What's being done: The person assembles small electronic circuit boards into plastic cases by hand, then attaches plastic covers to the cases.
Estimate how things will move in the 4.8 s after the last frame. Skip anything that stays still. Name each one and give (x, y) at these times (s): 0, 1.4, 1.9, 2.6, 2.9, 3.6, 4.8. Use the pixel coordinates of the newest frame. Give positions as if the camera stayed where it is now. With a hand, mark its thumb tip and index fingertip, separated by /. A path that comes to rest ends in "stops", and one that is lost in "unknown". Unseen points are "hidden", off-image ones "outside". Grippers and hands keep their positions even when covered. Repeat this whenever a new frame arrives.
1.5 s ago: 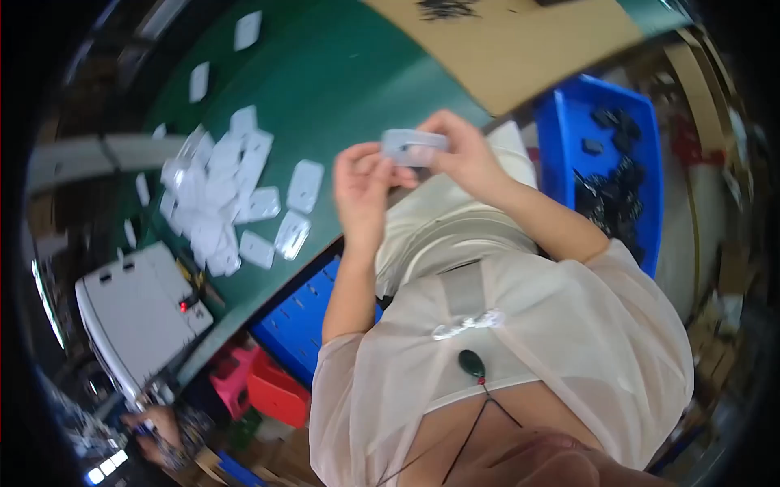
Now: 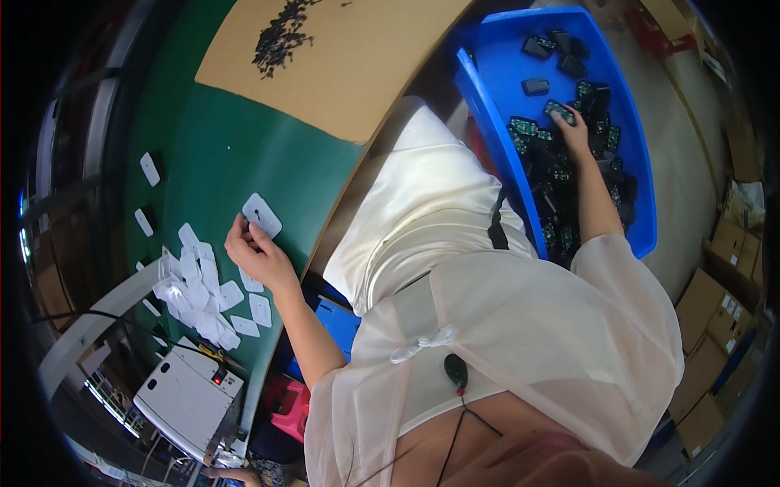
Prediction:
translucent white plastic cover: (261, 215) (247, 251) (254, 262) (266, 257) hidden hidden hidden
black case with circuit board: (558, 113) (261, 110) (324, 173) (306, 167) (303, 209) (303, 198) hidden
left hand: (253, 223)/(242, 214) (303, 217)/(264, 209) (311, 226)/(279, 211) (319, 217)/(288, 200) (305, 226)/(276, 208) (318, 215)/(289, 200) (238, 241)/(222, 249)
right hand: (552, 111)/(560, 102) (270, 118)/(247, 97) (339, 172)/(310, 164) (330, 162)/(307, 159) (327, 198)/(304, 204) (312, 185)/(289, 190) (324, 137)/(316, 134)

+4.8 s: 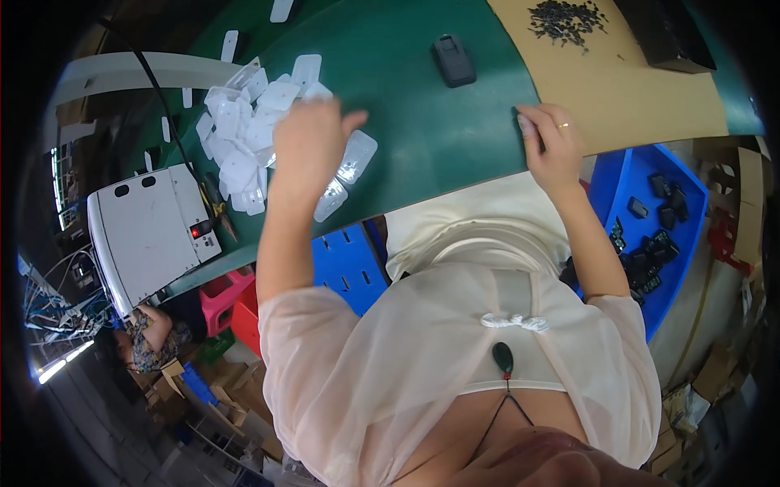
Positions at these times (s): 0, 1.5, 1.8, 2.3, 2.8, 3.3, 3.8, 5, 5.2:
translucent white plastic cover: (356, 156) (469, 149) (488, 138) (502, 134) (499, 141) (500, 142) (498, 149) (482, 147) (442, 143)
small black plastic pin: hidden (564, 41) (549, 87) (510, 146) (506, 145) (494, 148) (490, 151) (474, 145) (437, 134)
left hand: (359, 118)/(332, 109) (458, 153)/(465, 143) (480, 141)/(486, 135) (503, 152)/(504, 143) (495, 155)/(493, 138) (490, 154)/(486, 150) (485, 153)/(482, 146) (463, 155)/(466, 145) (415, 130)/(420, 118)
right hand: (525, 116)/(524, 109) (569, 40)/(576, 37) (553, 91)/(552, 82) (523, 152)/(528, 140) (515, 152)/(519, 149) (501, 155)/(508, 153) (505, 158)/(518, 137) (481, 155)/(489, 143) (466, 130)/(466, 106)

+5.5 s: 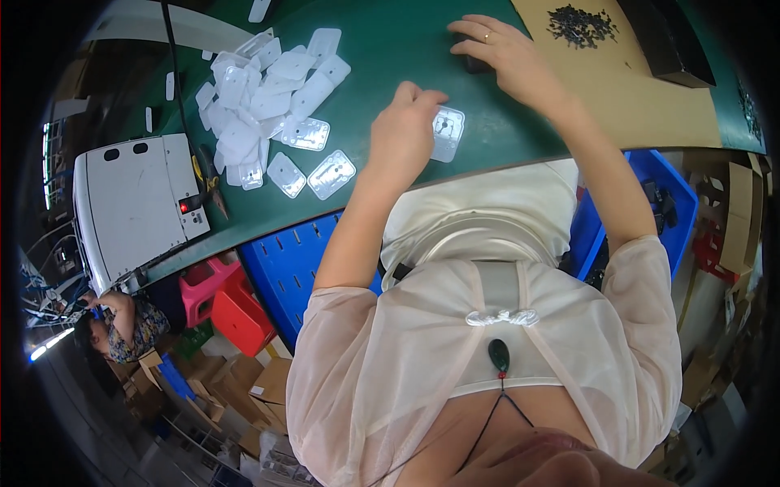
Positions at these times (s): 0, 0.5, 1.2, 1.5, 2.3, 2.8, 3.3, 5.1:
translucent white plastic cover: (445, 134) (465, 136) hidden hidden outside outside outside outside
black case with circuit board: (473, 51) (493, 98) (466, 138) (472, 136) hidden hidden hidden hidden
left hand: (437, 108)/(443, 97) (451, 152)/(452, 111) (416, 156)/(449, 128) (452, 162)/(458, 126) outside (340, 26)/(319, 19) (316, 101)/(309, 81) (513, 120)/(520, 113)
right hand: (496, 53)/(459, 42) (512, 115)/(509, 82) (481, 154)/(469, 121) (485, 149)/(474, 114) (530, 107)/(524, 99) (530, 102)/(524, 94) (585, 49)/(592, 40) (532, 119)/(533, 104)

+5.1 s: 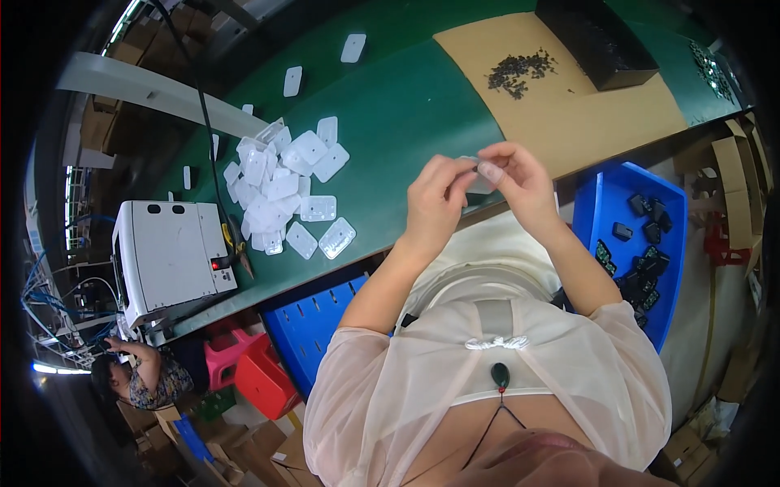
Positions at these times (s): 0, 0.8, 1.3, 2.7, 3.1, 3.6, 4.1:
translucent white plastic cover: (478, 177) (476, 169) (475, 173) (393, 178) stops
small black plastic pin: (477, 167) (471, 177) (471, 179) (370, 174) (367, 171) hidden hidden
left hand: (470, 171)/(474, 164) (462, 175)/(464, 169) (469, 179)/(467, 180) (360, 155)/(362, 149) (350, 163)/(342, 153) stops
right hand: (484, 167)/(484, 154) (481, 180)/(489, 176) (477, 183)/(488, 182) (611, 216)/(615, 223) (579, 237)/(581, 236) (573, 233)/(576, 229) (582, 227)/(578, 222)

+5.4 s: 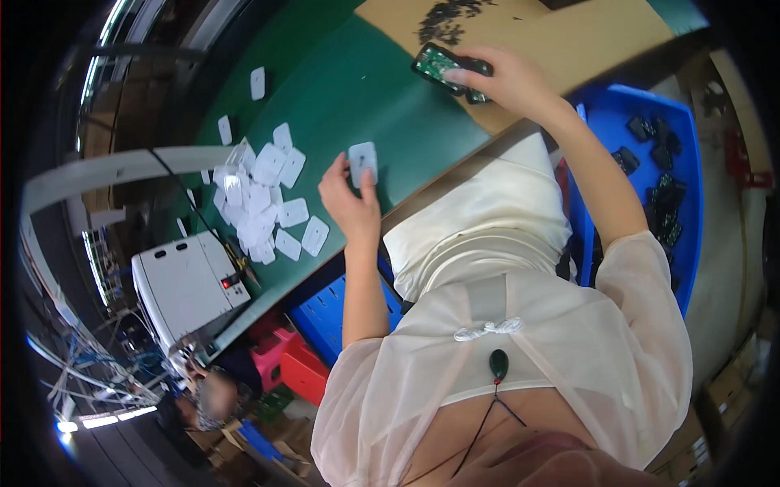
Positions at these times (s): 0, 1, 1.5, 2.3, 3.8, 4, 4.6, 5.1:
translucent white plastic cover: (363, 164) (374, 174) (387, 173) hidden hidden hidden (335, 84) (299, 56)
black case with circuit board: (441, 68) (390, 77) stops
black case with circuit board: (474, 80) (432, 127) (410, 152) (406, 162) (402, 167) (403, 166) hidden hidden
small black plastic pin: (363, 159) (390, 163) hidden hidden hidden hidden hidden hidden
left hand: (366, 169)/(340, 155) (391, 184)/(360, 160) (391, 178)/(375, 151) (386, 196)/(391, 162) (379, 200)/(387, 165) (382, 200)/(388, 165) (334, 93)/(332, 92) (289, 49)/(300, 55)
right hand: (455, 74)/(457, 52) (459, 128)/(418, 115) (435, 153)/(410, 139) (431, 164)/(397, 159) (434, 166)/(397, 163) (437, 164)/(397, 163) (441, 118)/(431, 108) (440, 123)/(433, 118)

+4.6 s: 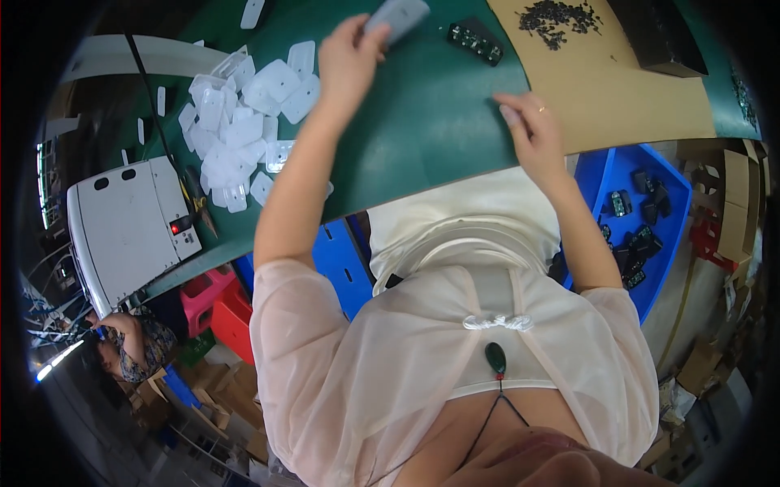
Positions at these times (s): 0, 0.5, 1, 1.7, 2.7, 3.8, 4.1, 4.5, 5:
translucent white plastic cover: (396, 19) outside hidden hidden hidden hidden hidden hidden hidden
translucent white plastic cover: (301, 100) (301, 100) (301, 100) (301, 97) (481, 145) (483, 128) (480, 130) (483, 137) (430, 126)
small black plastic pin: hidden hidden hidden hidden (497, 115) (478, 135) (476, 137) (476, 139) (428, 118)
left hand: (387, 28)/(379, 26) outside outside (312, 87)/(306, 81) (483, 127)/(488, 115) (473, 140)/(474, 138) (471, 139)/(471, 137) (471, 141)/(473, 139) (410, 100)/(416, 99)
right hand: (501, 108)/(495, 93) (498, 113)/(493, 105) (546, 68)/(554, 53) (564, 37)/(566, 34) (505, 114)/(501, 114) (488, 144)/(494, 143) (485, 146)/(495, 144) (483, 147)/(493, 128) (485, 54)/(489, 31)

